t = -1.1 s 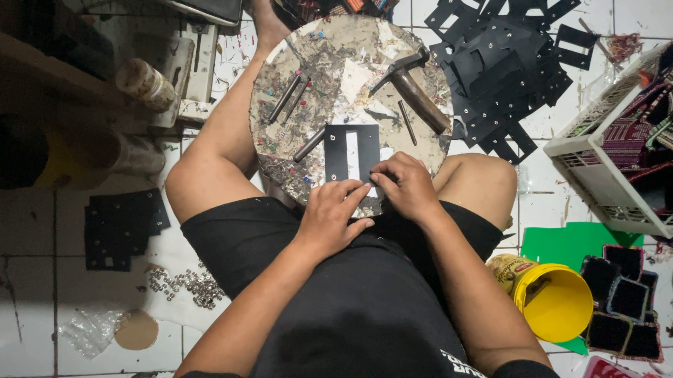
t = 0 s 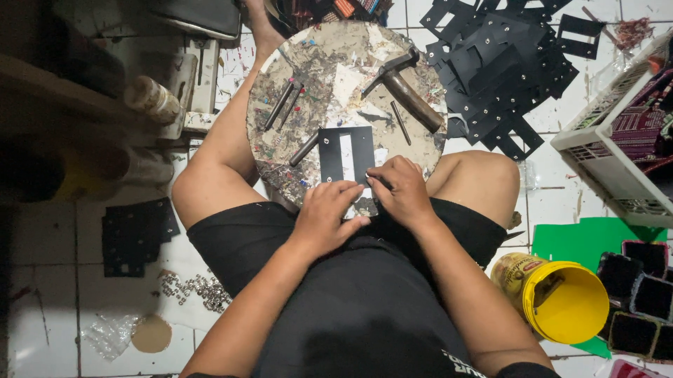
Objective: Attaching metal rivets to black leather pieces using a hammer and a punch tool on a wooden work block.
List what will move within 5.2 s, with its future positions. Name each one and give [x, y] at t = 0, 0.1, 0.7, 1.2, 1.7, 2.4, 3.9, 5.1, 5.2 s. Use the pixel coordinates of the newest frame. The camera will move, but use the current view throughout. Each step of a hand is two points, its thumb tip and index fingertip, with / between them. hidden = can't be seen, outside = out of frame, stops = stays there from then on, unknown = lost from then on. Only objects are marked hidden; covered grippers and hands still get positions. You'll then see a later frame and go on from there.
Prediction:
black leather piece with slot: [346, 156] [347, 157] [343, 154] [343, 154] [343, 141] [346, 140] [342, 143] [337, 145] [337, 145]
thick metal punch tool: [304, 149] [304, 149] [275, 130] [284, 148] [344, 153] [348, 155] [355, 162] [364, 160] [366, 160]
hammer with wooden handle: [406, 92] [406, 92] [406, 92] [406, 92] [406, 92] [406, 92] [406, 92] [430, 145] [426, 159]
left hand: [367, 221]/[362, 186] [345, 191]/[346, 172] [269, 146]/[270, 140] [294, 159]/[295, 151] [352, 160]/[352, 150] [354, 161]/[356, 150] [356, 168]/[356, 164] stops
right hand: [369, 181]/[367, 173] [370, 180]/[368, 172] [371, 186]/[375, 174] [364, 177]/[368, 165] [364, 178]/[368, 162] [365, 178]/[368, 163] [365, 179]/[367, 163] [419, 172]/[438, 176] [414, 183]/[431, 186]

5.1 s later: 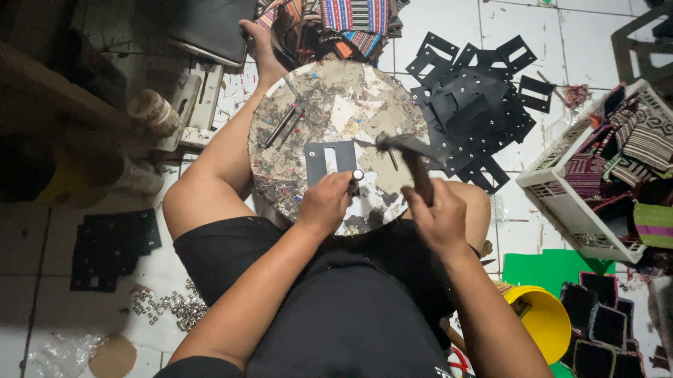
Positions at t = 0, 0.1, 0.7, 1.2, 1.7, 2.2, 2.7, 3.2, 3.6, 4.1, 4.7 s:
black leather piece with slot: [330, 163] [330, 163] [330, 163] [330, 163] [330, 163] [330, 163] [330, 163] [330, 163] [330, 166] [339, 195] [344, 203]
thick metal punch tool: [355, 180] [356, 180] [357, 179] [355, 180] [352, 182] [355, 179] [350, 182] [346, 178] [316, 173] [308, 191] [292, 197]
hammer with wooden handle: [415, 168] [413, 179] [420, 180] [389, 186] [388, 191] [408, 185] [385, 195] [422, 134] [413, 139] [417, 145] [417, 145]
left hand: [347, 190]/[351, 181] [347, 190]/[352, 180] [349, 190]/[351, 182] [351, 189]/[351, 183] [350, 192]/[350, 188] [350, 194]/[349, 187] [350, 191]/[345, 192] [352, 187]/[347, 184] [324, 176]/[326, 167] [312, 198]/[320, 190] [303, 197]/[307, 197]
right hand: [406, 190]/[422, 195] [402, 199]/[417, 203] [412, 198]/[420, 208] [391, 207]/[408, 214] [383, 212]/[405, 216] [402, 201]/[413, 210] [381, 213]/[401, 214] [421, 150]/[435, 160] [405, 161]/[413, 152] [327, 232]/[348, 193] [374, 194]/[367, 198]

